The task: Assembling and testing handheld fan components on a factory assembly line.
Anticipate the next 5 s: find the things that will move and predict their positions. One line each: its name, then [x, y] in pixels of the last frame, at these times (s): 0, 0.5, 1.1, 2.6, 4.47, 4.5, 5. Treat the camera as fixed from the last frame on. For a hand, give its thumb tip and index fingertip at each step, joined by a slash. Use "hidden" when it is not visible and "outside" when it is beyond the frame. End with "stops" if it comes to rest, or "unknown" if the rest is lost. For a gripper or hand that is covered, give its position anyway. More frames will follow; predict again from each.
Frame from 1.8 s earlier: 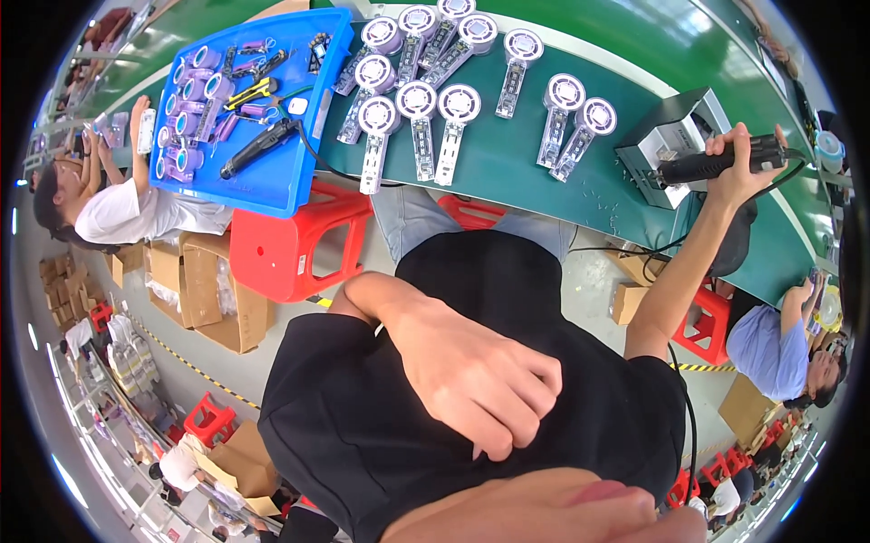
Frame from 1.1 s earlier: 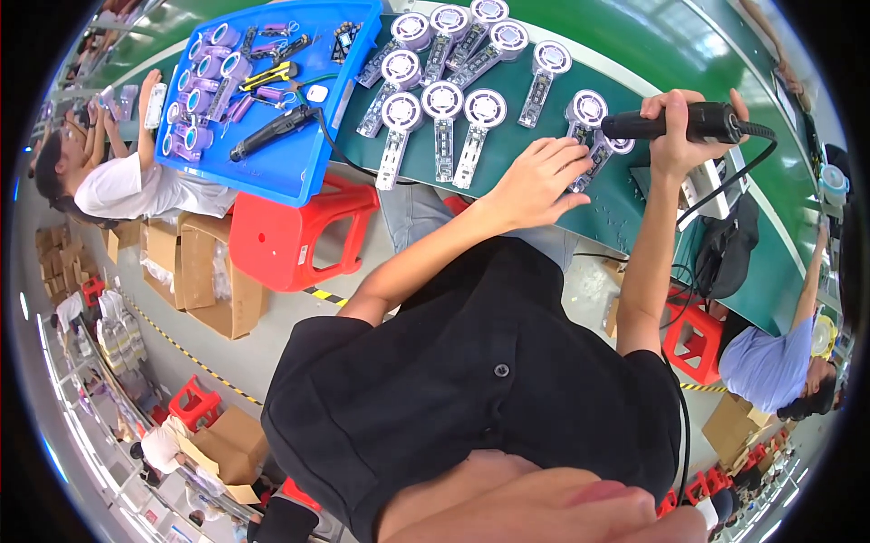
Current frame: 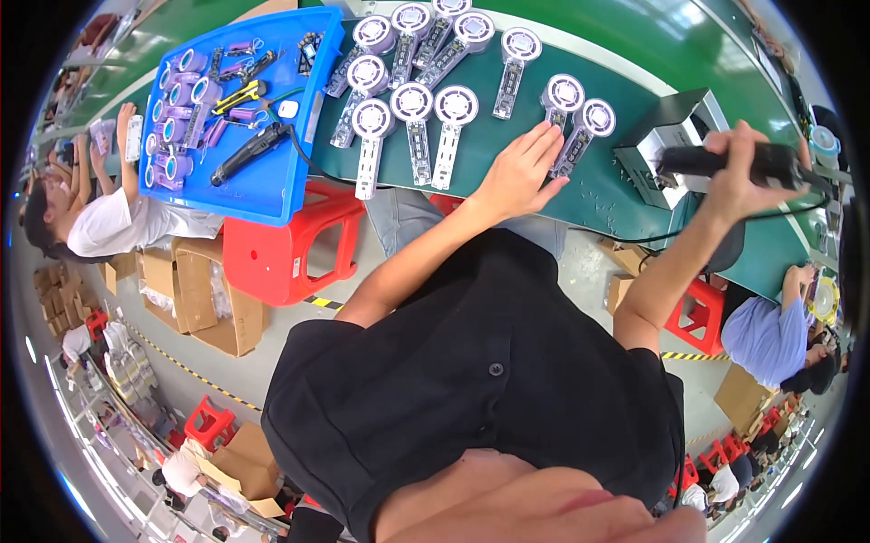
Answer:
black corded electric screwdriver: [731, 163] [732, 172] [652, 100] [737, 186] [745, 195] [743, 193] [731, 177]
lavender handheld fan: [586, 133] [586, 133] [586, 133] [598, 107] [598, 115] stops
right hand: [733, 121]/[787, 136] [743, 135]/[787, 147] [638, 62]/[713, 55] [748, 149]/[792, 167] [750, 162]/[793, 189] [749, 157]/[792, 182] [744, 143]/[782, 156]

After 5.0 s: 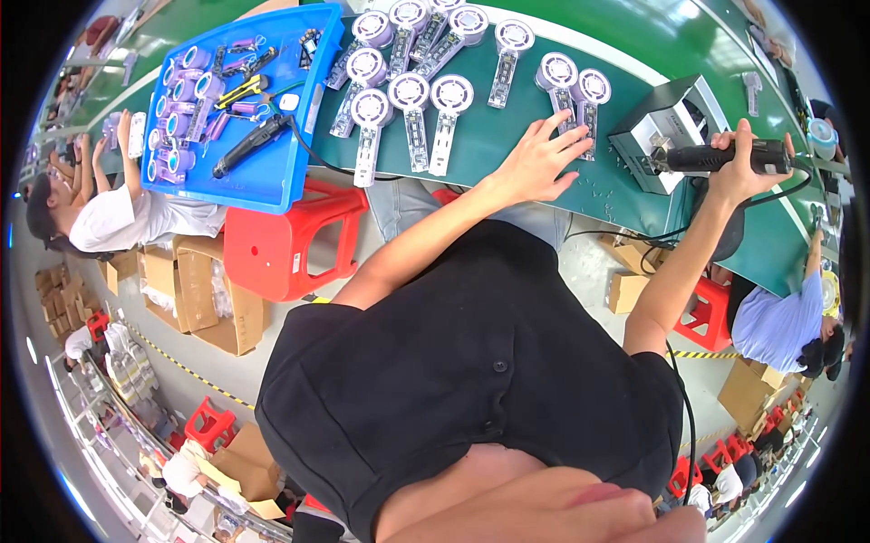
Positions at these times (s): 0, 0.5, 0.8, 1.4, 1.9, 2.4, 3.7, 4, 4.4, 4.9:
black corded electric screwdriver: [726, 157] [663, 153] [660, 155] [645, 155] [646, 151] [654, 150] [666, 134] [662, 135] [655, 142] [725, 167]
left hand: [574, 174]/[589, 145] [575, 172]/[591, 144] [575, 171]/[590, 144] [569, 167]/[592, 143] [571, 166]/[591, 144] [569, 166]/[590, 143] [563, 156]/[574, 140] [563, 157]/[574, 141] stops
right hand: [736, 122]/[776, 135] [657, 122]/[725, 117] [652, 124]/[720, 119] [619, 127]/[683, 121] [624, 139]/[684, 106] [642, 121]/[705, 108] [674, 106]/[727, 101] [665, 107]/[718, 100] [653, 116]/[704, 110] [737, 136]/[781, 148]

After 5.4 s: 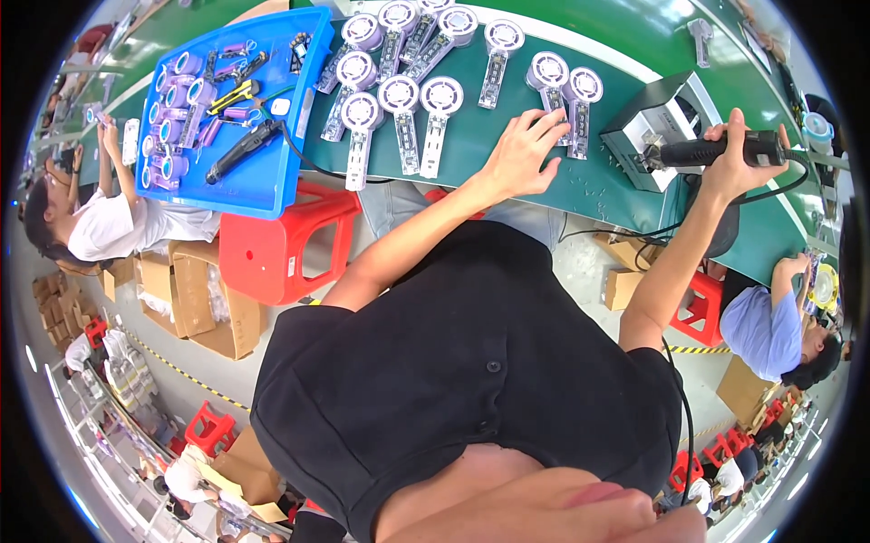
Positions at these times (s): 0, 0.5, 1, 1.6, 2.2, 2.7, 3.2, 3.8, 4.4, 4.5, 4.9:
black corded electric screwdriver: [718, 152] [661, 139] [634, 135] [632, 147] [740, 256] [743, 237] [741, 289] [740, 236] [717, 151] [711, 154] [674, 132]
lavender handheld fan: [551, 86] [550, 87] [548, 86] [552, 86] outside outside outside hidden hidden hidden hidden
lavender handheld fan: [582, 107] [582, 107] [582, 107] [582, 107] outside outside outside hidden hidden hidden hidden
lavender handheld fan: [500, 57] [500, 57] [500, 57] [500, 57] [500, 57] [517, 46] outside [581, 52] [563, 105] stops
lavender handheld fan: [700, 39] [700, 39] [700, 39] [700, 39] [700, 39] [700, 39] [688, 16] [683, 95] [624, 127] [613, 121] [593, 110]
left hand: [554, 161]/[568, 128] [553, 159]/[568, 129] [551, 157]/[567, 128] [564, 163]/[572, 124] [573, 13]/outside [500, 93]/[518, 55] [659, 28]/[633, 4] [582, 98]/[562, 78] [569, 180]/[583, 143] stops
right hand: [731, 112]/[771, 127] [668, 112]/[728, 104] [620, 106]/[683, 94] [614, 119]/[682, 114] [754, 252]/[765, 254] [760, 239]/[752, 234] [755, 291]/[775, 312] [758, 221]/[789, 240] [730, 112]/[764, 123] [729, 120]/[762, 129] [680, 102]/[735, 111]

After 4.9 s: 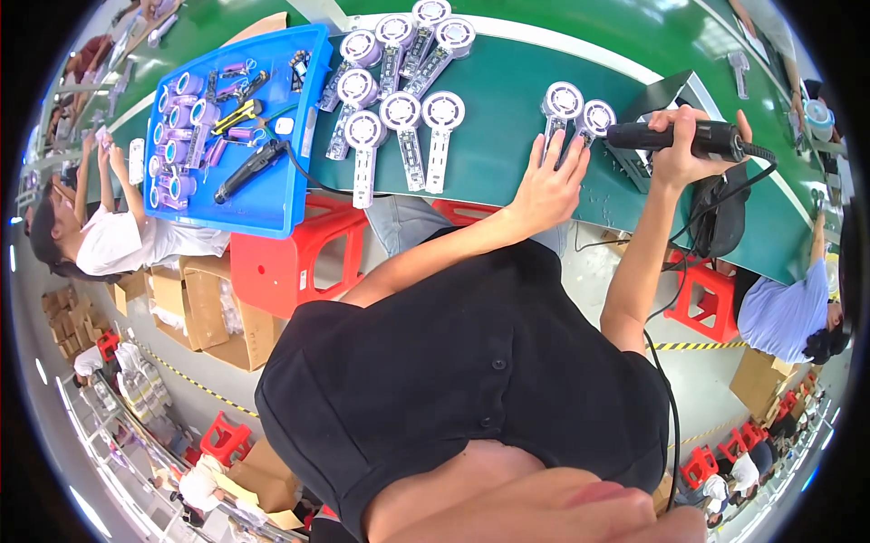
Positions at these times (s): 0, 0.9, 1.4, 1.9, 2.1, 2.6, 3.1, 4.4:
black corded electric screwdriver: [676, 137] [679, 144] [721, 162] [680, 142] [665, 131] [709, 163] [750, 206] [651, 130]
right hand: [680, 107]/[736, 112] [689, 114]/[738, 121] [736, 125]/[777, 142] [691, 109]/[743, 113] [664, 98]/[727, 102] [731, 144]/[742, 148] [767, 177]/[800, 201] [640, 99]/[700, 96]

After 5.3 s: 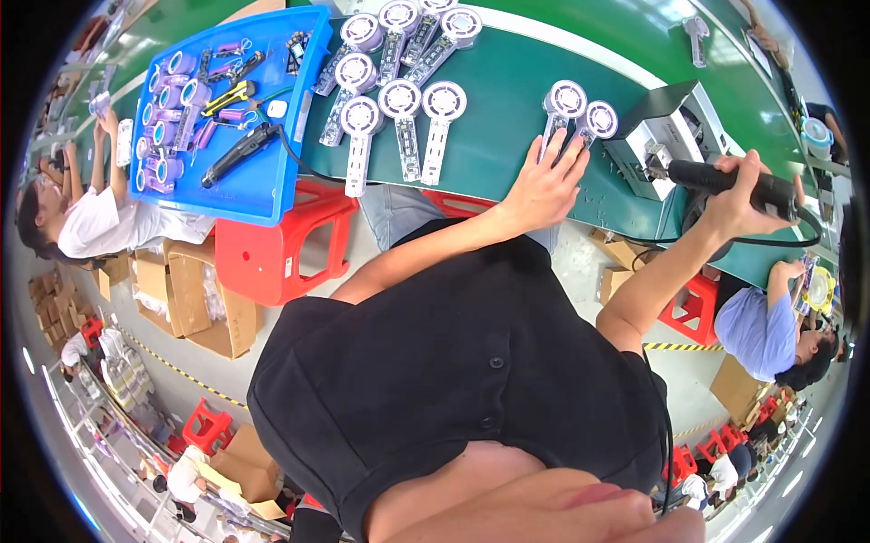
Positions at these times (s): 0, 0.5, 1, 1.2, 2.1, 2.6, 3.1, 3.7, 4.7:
black corded electric screwdriver: [731, 185] [718, 166] [658, 120] [647, 116] [647, 112] [648, 115] [646, 114] [639, 115] [718, 169]
lavender handheld fan: [597, 126] [593, 128] [589, 133] [587, 137] [588, 140] [587, 138] [587, 139] [587, 142] [580, 139]
left hand: [573, 191]/[586, 154] [573, 190]/[582, 149] [572, 188]/[580, 154] [573, 189]/[582, 153] [571, 188]/[582, 155] [571, 187]/[582, 154] [571, 186]/[582, 153] [571, 187]/[582, 154] [624, 32]/[629, 12]
right hand: [743, 146]/[785, 170] [736, 131]/[770, 145] [658, 84]/[720, 87] [644, 78]/[707, 79] [643, 78]/[697, 77] [644, 77]/[700, 80] [642, 77]/[700, 80] [628, 83]/[684, 81] [727, 140]/[763, 146]

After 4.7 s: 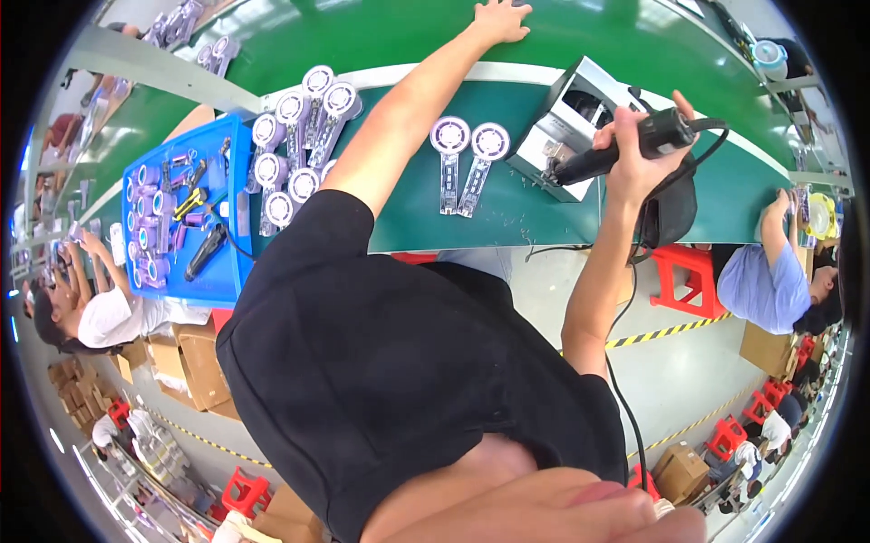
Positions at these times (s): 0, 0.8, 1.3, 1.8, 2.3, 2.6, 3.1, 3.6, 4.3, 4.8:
black corded electric screwdriver: [623, 148] [478, 121] [471, 123] [462, 124] [641, 156] [626, 148] [570, 160] [557, 166] [564, 171] [625, 151]
lavender handheld fan: [450, 157] [450, 157] [450, 157] [451, 159] [457, 122] stops
lavender handheld fan: [484, 162] [484, 162] [484, 162] [487, 167] [496, 118] stops
lavender handheld fan: hidden [384, 103] [390, 135] [401, 132] stops
left hand: [525, 33]/[526, 10] [410, 147]/[413, 128] [461, 207]/[449, 179] [484, 223]/[475, 186] [486, 179]/[478, 149] [497, 186]/[492, 157] [490, 189]/[498, 174] [488, 188]/[496, 174] [491, 191]/[497, 174] [490, 192]/[496, 164]
right hand: [621, 111]/[675, 96] [440, 96]/[498, 42] [431, 101]/[488, 46] [423, 111]/[468, 62] [634, 101]/[705, 107] [624, 98]/[681, 97] [569, 124]/[633, 105] [542, 139]/[602, 117] [570, 141]/[631, 126] [624, 98]/[683, 99]

